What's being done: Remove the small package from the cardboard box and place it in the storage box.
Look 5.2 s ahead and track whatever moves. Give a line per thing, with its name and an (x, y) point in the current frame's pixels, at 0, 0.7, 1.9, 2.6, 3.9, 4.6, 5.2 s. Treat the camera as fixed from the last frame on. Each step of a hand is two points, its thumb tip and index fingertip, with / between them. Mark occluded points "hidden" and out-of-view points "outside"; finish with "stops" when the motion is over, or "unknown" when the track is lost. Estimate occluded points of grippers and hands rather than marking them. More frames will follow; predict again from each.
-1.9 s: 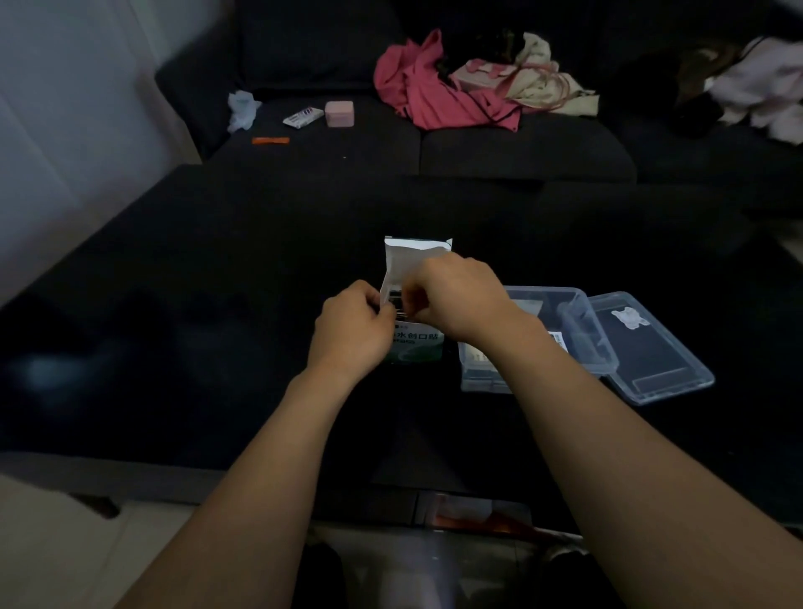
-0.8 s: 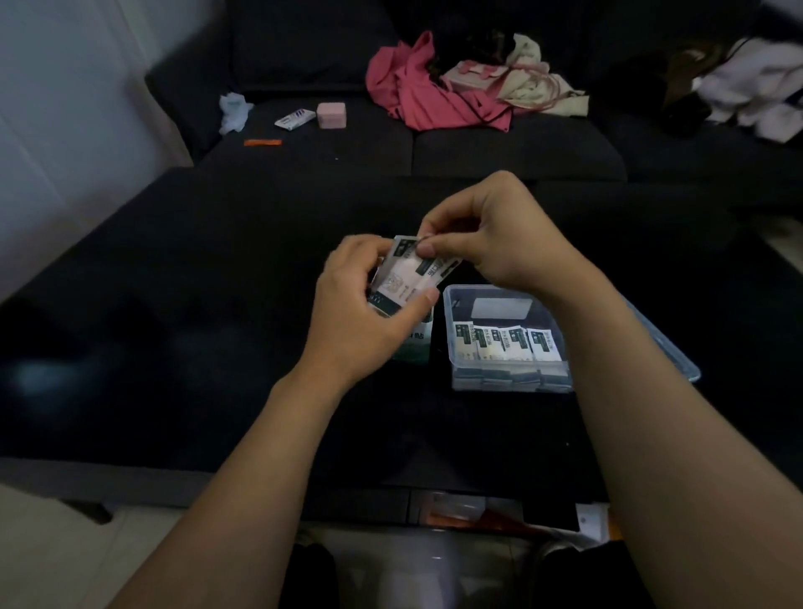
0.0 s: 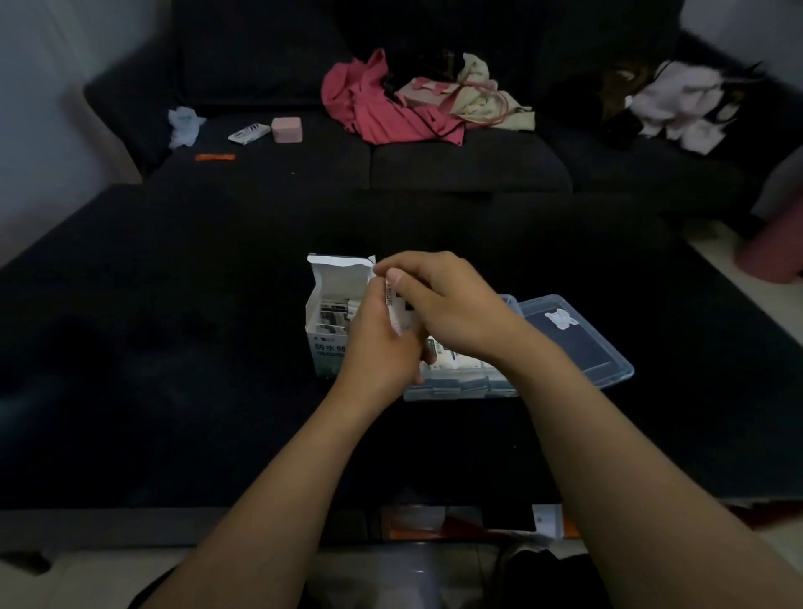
white and green cardboard box: (334, 329) (334, 329) (334, 329) (334, 329) (343, 339) (349, 340) (346, 334)
bunch of wrapped bandages: (397, 306) (438, 318) (496, 353) (492, 353) hidden hidden hidden
left hand: (425, 300)/(419, 279) (459, 331)/(438, 292) (444, 374)/(433, 369) (306, 278)/(284, 262) (329, 319)/(326, 312) (331, 313)/(327, 311) (315, 296)/(316, 310)
right hand: (389, 270)/(371, 265) (445, 289)/(425, 288) (494, 332)/(476, 328) (396, 273)/(392, 266) (346, 314)/(337, 315) (348, 315)/(340, 321) (348, 281)/(342, 281)

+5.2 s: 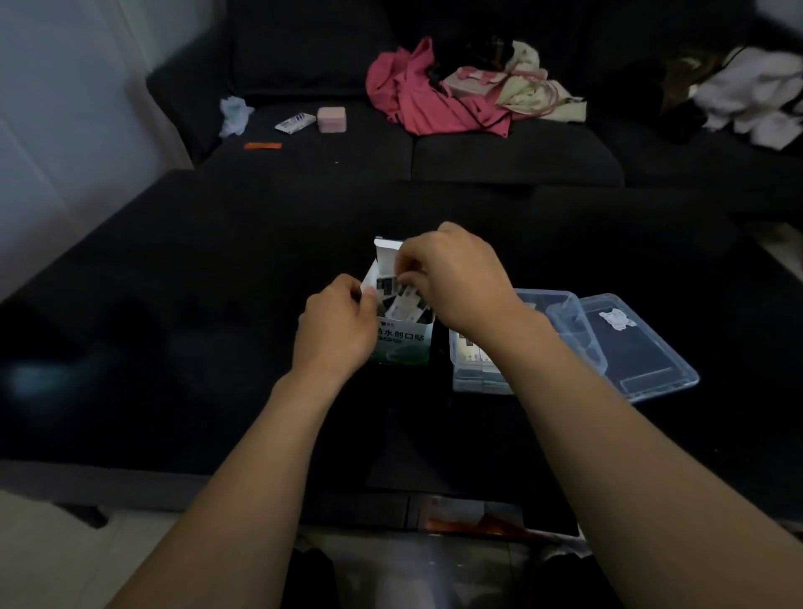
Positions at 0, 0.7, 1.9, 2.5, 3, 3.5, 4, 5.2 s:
bunch of wrapped bandages: (406, 303) (437, 268) (487, 305) (503, 307) (538, 328) (532, 342) (524, 347) hidden
left hand: (370, 282)/(370, 296) (375, 232)/(393, 251) (468, 279)/(504, 301) (483, 286)/(510, 308) (498, 382)/(487, 328) (505, 394)/(497, 367) (506, 393)/(488, 375) (384, 301)/(379, 297)
right hand: (405, 268)/(399, 269) (451, 225)/(447, 221) (485, 275)/(476, 271) (509, 289)/(496, 288) (532, 316)/(525, 317) (525, 337)/(517, 332) (525, 352)/(516, 334) (419, 304)/(415, 286)

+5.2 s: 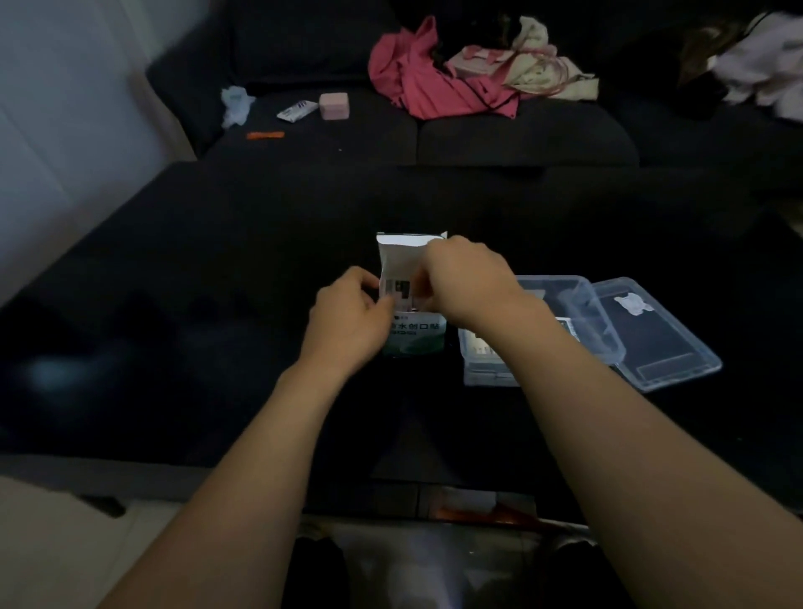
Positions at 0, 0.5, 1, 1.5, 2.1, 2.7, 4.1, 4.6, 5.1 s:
white and green cardboard box: (412, 311) (411, 312) (429, 286) (429, 286) (429, 286) (429, 286) (423, 311) (413, 318) (413, 315)
bunch of wrapped bandages: hidden (424, 299) (463, 240) (483, 274) (527, 284) (480, 332) hidden hidden hidden
left hand: (390, 289)/(384, 285) (392, 293)/(390, 286) (373, 239)/(376, 246) (462, 258)/(498, 284) (464, 271)/(478, 298) (477, 339)/(481, 330) (395, 299)/(394, 300) stops
right hand: (426, 292)/(422, 273) (437, 287)/(428, 277) (491, 222)/(482, 220) (501, 256)/(485, 246) (544, 250)/(530, 258) (474, 323)/(467, 311) (429, 297)/(412, 270) (411, 307)/(406, 290) (415, 298)/(413, 293)

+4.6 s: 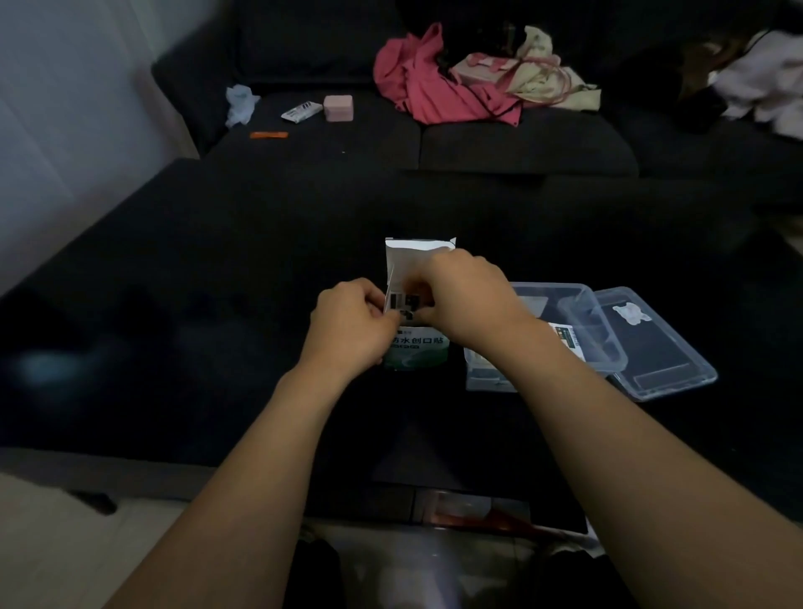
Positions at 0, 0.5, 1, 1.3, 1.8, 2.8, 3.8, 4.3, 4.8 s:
white and green cardboard box: (415, 321) (415, 319) (410, 322) (427, 306) stops
bunch of wrapped bandages: hidden hidden (424, 266) (456, 300) (494, 291) (478, 281) (497, 294) (520, 329) (511, 341)
left hand: (395, 309)/(393, 306) (396, 307)/(394, 304) (393, 294)/(381, 295) (421, 243)/(444, 263) (457, 276)/(485, 295) (486, 280)/(503, 278) (509, 286)/(500, 285) (508, 395)/(497, 352) (496, 379)/(482, 365)
right hand: (412, 310)/(408, 294) (416, 302)/(415, 297) (442, 247)/(441, 243) (480, 278)/(475, 276) (522, 268)/(515, 264) (493, 315)/(501, 332) (509, 270)/(496, 275) (518, 299)/(513, 308) (507, 326)/(498, 318)

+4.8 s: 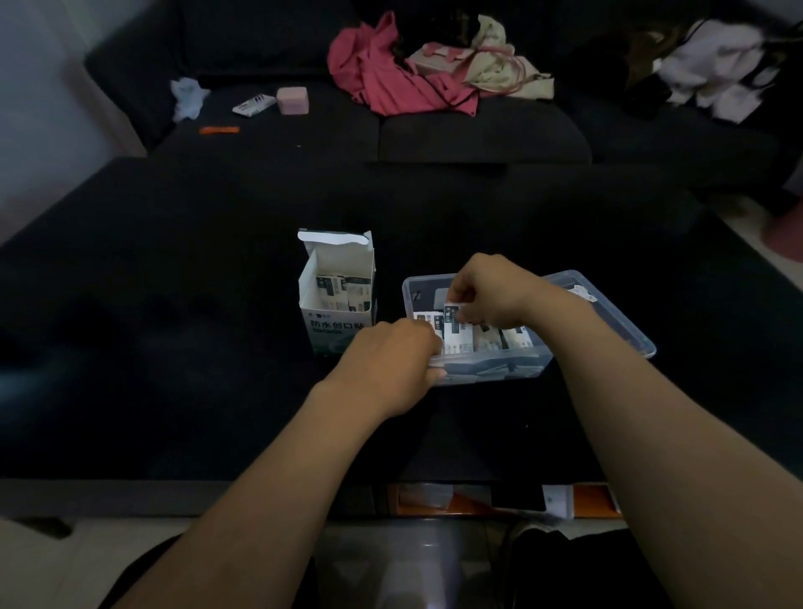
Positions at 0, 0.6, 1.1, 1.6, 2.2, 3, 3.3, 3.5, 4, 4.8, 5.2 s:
white and green cardboard box: (338, 300) (338, 300) (338, 300) (338, 300) (325, 296) (350, 240) (358, 242) (364, 248) (371, 274) (360, 300) (357, 298)
bunch of wrapped bandages: hidden hidden hidden hidden hidden hidden hidden hidden (370, 279) (366, 287) (384, 251)
left hand: (445, 368)/(433, 355) (446, 365)/(437, 350) (454, 373)/(450, 351) (474, 341)/(461, 310) (338, 285)/(294, 267) (322, 252)/(334, 244) (332, 257)/(341, 269) (337, 262)/(347, 277) (341, 264)/(343, 289) (325, 278)/(329, 307) (316, 281)/(320, 313)
right hand: (456, 315)/(447, 307) (455, 328)/(447, 311) (488, 338)/(473, 301) (468, 294)/(460, 276) (348, 274)/(339, 261) (343, 277)/(337, 246) (357, 277)/(357, 255) (354, 282)/(351, 256) (392, 268)/(379, 271) (382, 261)/(385, 271) (405, 217)/(402, 215)

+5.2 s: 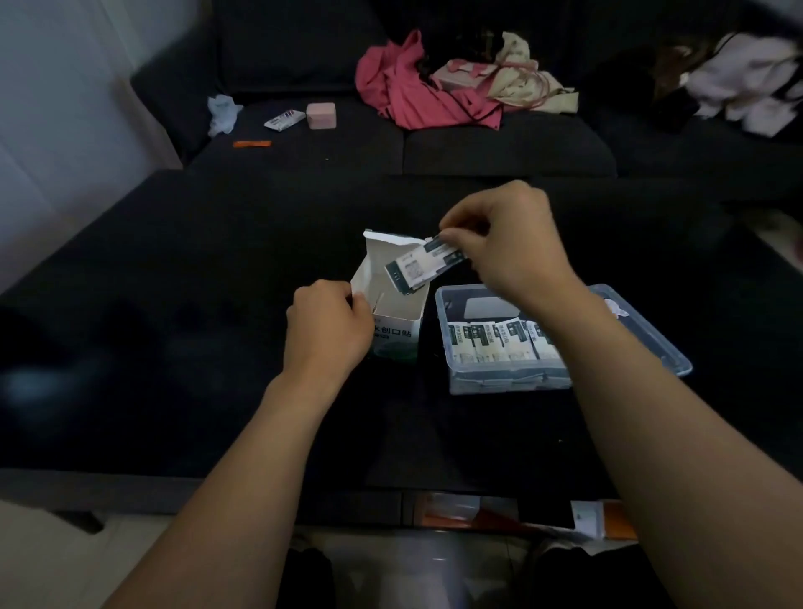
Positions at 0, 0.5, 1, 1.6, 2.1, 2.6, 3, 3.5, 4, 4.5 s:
bunch of wrapped bandages: (425, 264) (461, 300) (505, 293) (559, 339) (549, 341) (551, 348) (552, 349) (561, 353) hidden hidden
left hand: (353, 291)/(356, 322) (421, 267)/(466, 295) (479, 290)/(507, 300) (571, 389)/(526, 373) (573, 378)/(539, 373) (569, 375)/(547, 363) (565, 375)/(547, 369) (536, 373)/(479, 342) (533, 379)/(479, 367) (530, 382)/(486, 363)
right hand: (443, 231)/(439, 228) (486, 267)/(481, 261) (521, 259)/(510, 255) (554, 320)/(545, 316) (551, 338)/(536, 310) (531, 339)/(525, 315) (532, 338)/(519, 315) (509, 341)/(496, 307) (517, 358)/(493, 319) (517, 355)/(501, 320)

